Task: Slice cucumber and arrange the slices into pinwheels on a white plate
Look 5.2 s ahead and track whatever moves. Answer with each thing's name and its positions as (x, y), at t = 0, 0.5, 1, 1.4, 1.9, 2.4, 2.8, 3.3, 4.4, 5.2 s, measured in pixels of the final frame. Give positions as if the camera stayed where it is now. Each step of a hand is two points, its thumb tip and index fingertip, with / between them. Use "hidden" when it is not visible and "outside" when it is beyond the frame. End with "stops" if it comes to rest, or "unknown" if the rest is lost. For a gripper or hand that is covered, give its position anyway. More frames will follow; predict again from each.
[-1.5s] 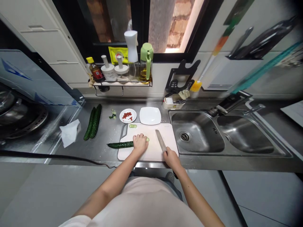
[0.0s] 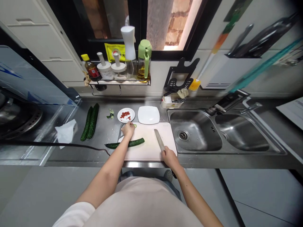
kitchen knife: (160, 143) (160, 142) (160, 142) (160, 142) (160, 142) (160, 142) (150, 142) (148, 142) stops
left hand: (133, 126)/(133, 125) (133, 126)/(134, 125) (133, 127)/(133, 126) (131, 127)/(129, 125) (129, 136)/(129, 135) (140, 139)/(141, 139) stops
right hand: (164, 151)/(164, 151) (164, 151)/(163, 151) (164, 151)/(163, 151) (164, 151)/(164, 151) (164, 150)/(164, 151) (164, 151)/(163, 151) (155, 150)/(155, 150) (153, 150)/(152, 149) (155, 155)/(153, 154) (153, 153)/(152, 152)

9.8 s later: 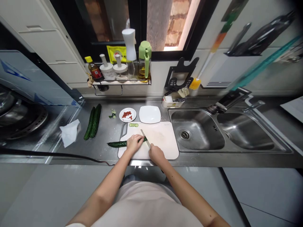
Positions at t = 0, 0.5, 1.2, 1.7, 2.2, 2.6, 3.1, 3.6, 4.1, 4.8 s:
kitchen knife: (148, 142) (148, 143) (151, 148) (152, 149) (155, 148) (158, 147) (161, 148) (160, 144) stops
thin cucumber slice: hidden hidden (146, 139) (146, 139) (151, 142) (153, 142) (153, 143) (148, 133) (138, 126) (139, 126)
left hand: (143, 138)/(144, 138) (143, 138)/(144, 138) (143, 138)/(144, 138) (143, 138)/(144, 138) (143, 137)/(144, 135) (150, 140)/(152, 138) (155, 146)/(156, 145) (147, 133)/(148, 133) (137, 126)/(137, 125) (136, 125)/(137, 124)
right hand: (152, 150)/(151, 148) (153, 150)/(151, 150) (156, 158)/(155, 157) (158, 160)/(157, 160) (162, 158)/(161, 158) (165, 154)/(164, 152) (167, 154)/(165, 153) (169, 154)/(167, 150) stops

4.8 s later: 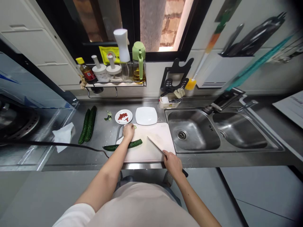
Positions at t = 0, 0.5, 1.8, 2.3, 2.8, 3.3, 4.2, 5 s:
kitchen knife: (157, 146) (157, 146) (152, 143) (149, 142) (148, 142) (145, 143) (146, 145) (146, 146)
left hand: (133, 127)/(134, 126) (132, 126)/(133, 126) (139, 142)/(141, 141) stops
right hand: (165, 155)/(163, 151) (165, 155)/(163, 151) (156, 149)/(155, 152) (152, 148)/(151, 149) (152, 149)/(151, 150) (150, 150)/(150, 151) (151, 154)/(150, 154) (151, 155)/(150, 155)

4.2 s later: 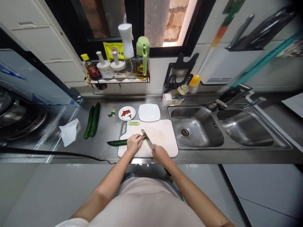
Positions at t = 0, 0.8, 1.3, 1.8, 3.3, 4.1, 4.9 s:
right hand: (154, 149)/(153, 149) (154, 150)/(153, 150) (153, 148)/(151, 148) (153, 149)/(151, 149) (153, 151)/(152, 151) (152, 149)/(150, 149) (150, 146)/(149, 145)

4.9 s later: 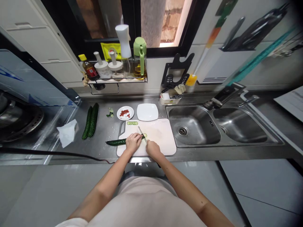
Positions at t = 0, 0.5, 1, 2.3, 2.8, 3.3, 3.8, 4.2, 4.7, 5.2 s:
kitchen knife: (144, 137) (148, 145) (145, 140) (150, 147) (151, 148) (158, 144) (159, 139) stops
thin cucumber slice: (145, 135) (145, 135) (145, 135) (145, 135) (145, 135) (145, 135) (145, 135) (146, 135) (145, 131) (138, 124)
left hand: (141, 137)/(142, 136) (141, 137)/(142, 136) (141, 137)/(142, 136) (141, 137)/(143, 136) (141, 137)/(143, 136) (141, 136)/(142, 136) (145, 137)/(145, 133) (145, 135)/(145, 135) (145, 132)/(146, 133) (136, 123)/(137, 123)
right hand: (149, 145)/(147, 144) (154, 153)/(152, 153) (150, 147)/(149, 147) (156, 158)/(155, 158) (157, 160)/(156, 160) (163, 153)/(162, 154) (163, 148)/(162, 148) stops

